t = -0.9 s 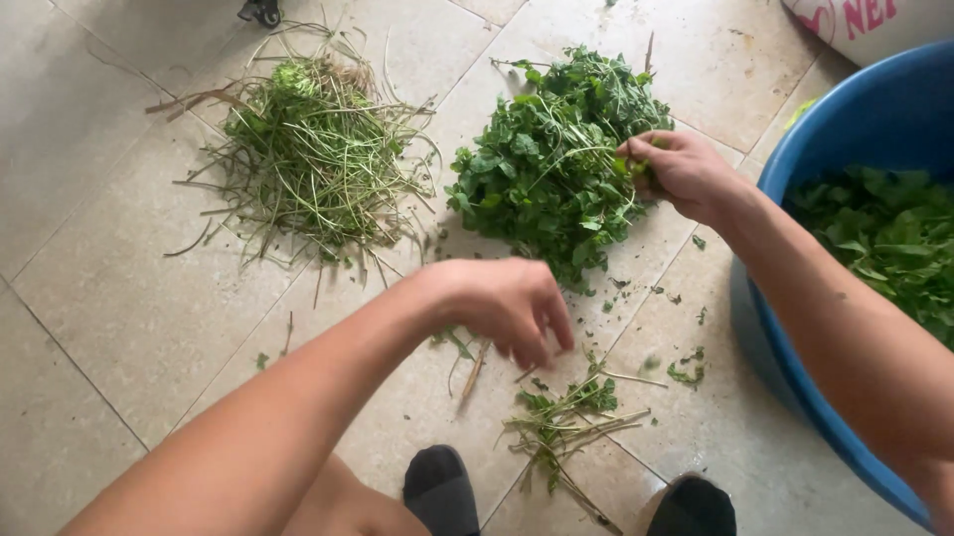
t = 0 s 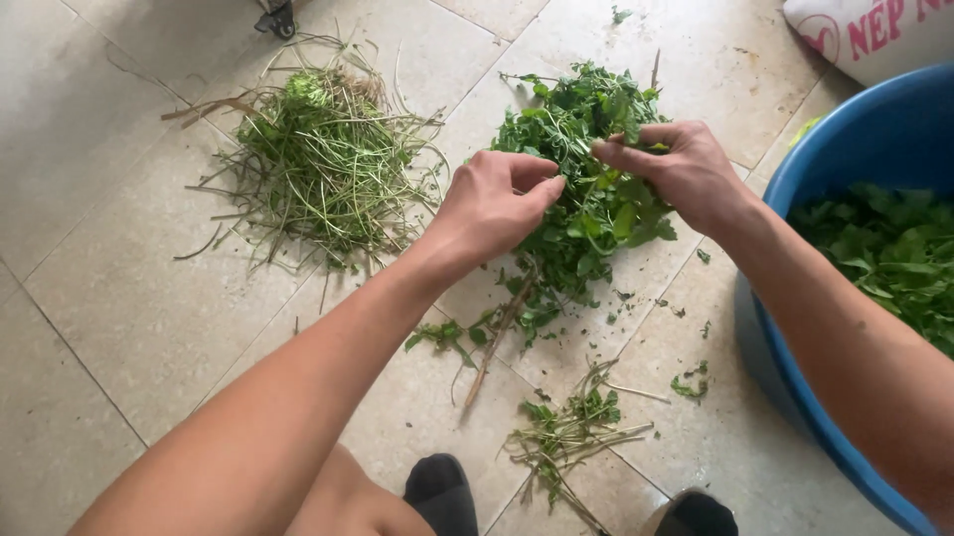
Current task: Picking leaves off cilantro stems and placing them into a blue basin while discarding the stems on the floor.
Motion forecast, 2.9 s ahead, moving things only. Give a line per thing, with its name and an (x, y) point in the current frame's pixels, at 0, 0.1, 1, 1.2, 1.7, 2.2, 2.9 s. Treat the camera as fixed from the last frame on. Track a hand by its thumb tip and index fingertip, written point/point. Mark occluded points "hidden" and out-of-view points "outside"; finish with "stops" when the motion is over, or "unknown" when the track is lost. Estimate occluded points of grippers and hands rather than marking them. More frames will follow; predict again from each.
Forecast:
leafy green herb sprig: (626, 197) (616, 197) (558, 225) (551, 234) (535, 216) (545, 207) (553, 204)
left hand: (556, 188)/(555, 172) (561, 193)/(559, 172) (556, 185)/(554, 186) (544, 189)/(545, 191) (526, 154)/(528, 160) (539, 141)/(529, 137) (547, 133)/(548, 128)
right hand: (600, 159)/(606, 157) (592, 165)/(595, 165) (584, 174)/(592, 191) (599, 192)/(608, 204) (552, 195)/(545, 194) (562, 171)/(555, 176) (561, 178)/(545, 181)

